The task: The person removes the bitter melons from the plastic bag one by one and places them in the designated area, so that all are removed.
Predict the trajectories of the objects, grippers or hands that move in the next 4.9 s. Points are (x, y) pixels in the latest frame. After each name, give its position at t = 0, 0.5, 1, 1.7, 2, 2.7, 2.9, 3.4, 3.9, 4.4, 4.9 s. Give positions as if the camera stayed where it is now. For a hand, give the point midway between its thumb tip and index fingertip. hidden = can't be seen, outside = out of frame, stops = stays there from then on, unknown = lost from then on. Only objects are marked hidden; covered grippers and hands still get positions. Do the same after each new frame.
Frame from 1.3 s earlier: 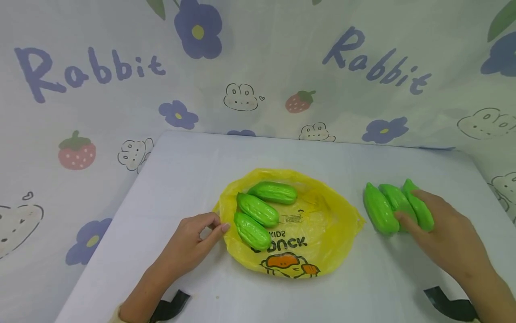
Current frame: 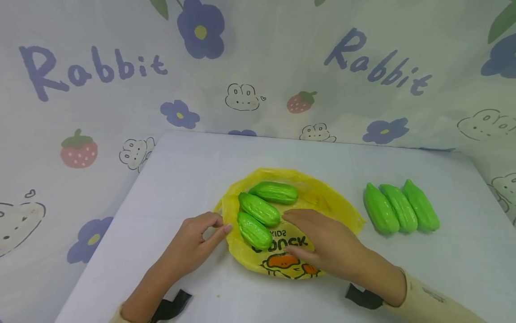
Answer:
green bitter melon: (255, 231) (255, 231) (255, 232) (255, 230) (256, 231) (258, 232) (261, 233) (268, 235) (288, 231) (307, 225) (337, 216)
right hand: (276, 235) (258, 242) (253, 245) (258, 244) (259, 245) (263, 246) (264, 245) (273, 244) (293, 242) (316, 238) (346, 236)

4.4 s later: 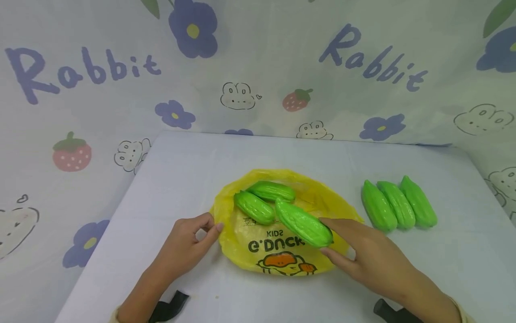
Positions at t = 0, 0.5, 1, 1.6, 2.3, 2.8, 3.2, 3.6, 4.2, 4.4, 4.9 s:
green bitter melon: (304, 224) (334, 215) (359, 202) (370, 202) (365, 208) stops
right hand: (313, 238) (343, 235) (368, 221) (374, 222) (367, 226) (364, 227) (366, 226) (366, 228) (369, 226) (367, 224) (339, 222)

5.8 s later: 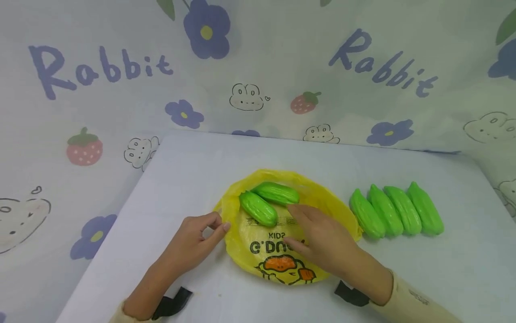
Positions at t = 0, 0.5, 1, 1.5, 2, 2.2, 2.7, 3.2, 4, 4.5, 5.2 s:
green bitter melon: (258, 208) (258, 208) (258, 207) (259, 207) (261, 208) (260, 210) (262, 212) (265, 216) (275, 228) (289, 233) (326, 235)
right hand: (277, 224) (261, 221) (259, 218) (261, 217) (263, 219) (263, 222) (265, 223) (271, 226) (282, 240) (296, 248) (335, 255)

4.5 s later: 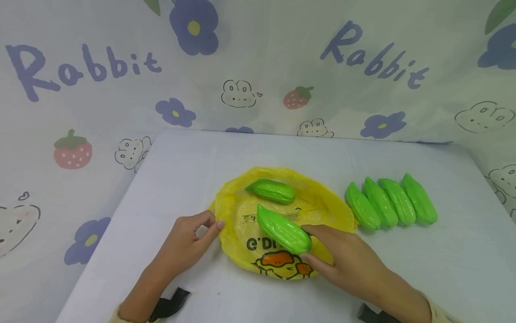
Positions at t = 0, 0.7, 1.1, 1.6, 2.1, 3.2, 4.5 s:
green bitter melon: (285, 230) (321, 230) (341, 231) (372, 215) (391, 191) (397, 161) (387, 161)
right hand: (292, 245) (331, 250) (348, 252) (384, 241) (403, 214) (403, 176) (394, 172)

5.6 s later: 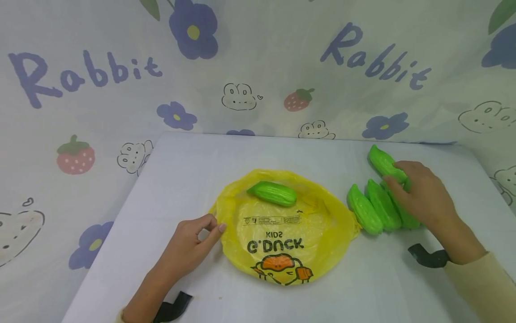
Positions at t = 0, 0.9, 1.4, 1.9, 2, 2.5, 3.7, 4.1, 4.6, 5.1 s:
green bitter melon: (273, 194) (273, 194) (273, 194) (272, 193) (273, 193) (273, 194) (273, 196) (273, 198) (275, 200) (280, 207)
right hand: (385, 173) (303, 205) (279, 210) (279, 199) (278, 199) (279, 202) (280, 203) (281, 207) (284, 212) (291, 218)

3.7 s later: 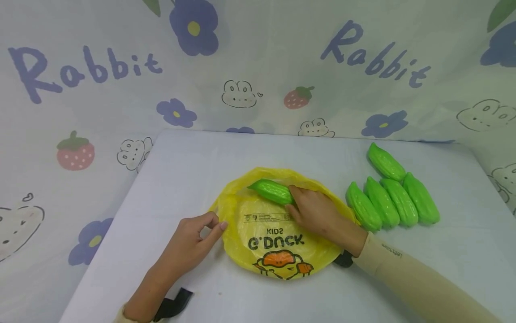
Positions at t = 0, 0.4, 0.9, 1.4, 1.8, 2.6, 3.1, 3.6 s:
green bitter melon: (272, 193) (272, 196) (275, 197) (280, 204) (301, 196) (357, 159) (370, 157) hidden
right hand: (279, 200) (281, 204) (284, 209) (291, 215) (312, 211) (364, 178) (375, 172) unknown

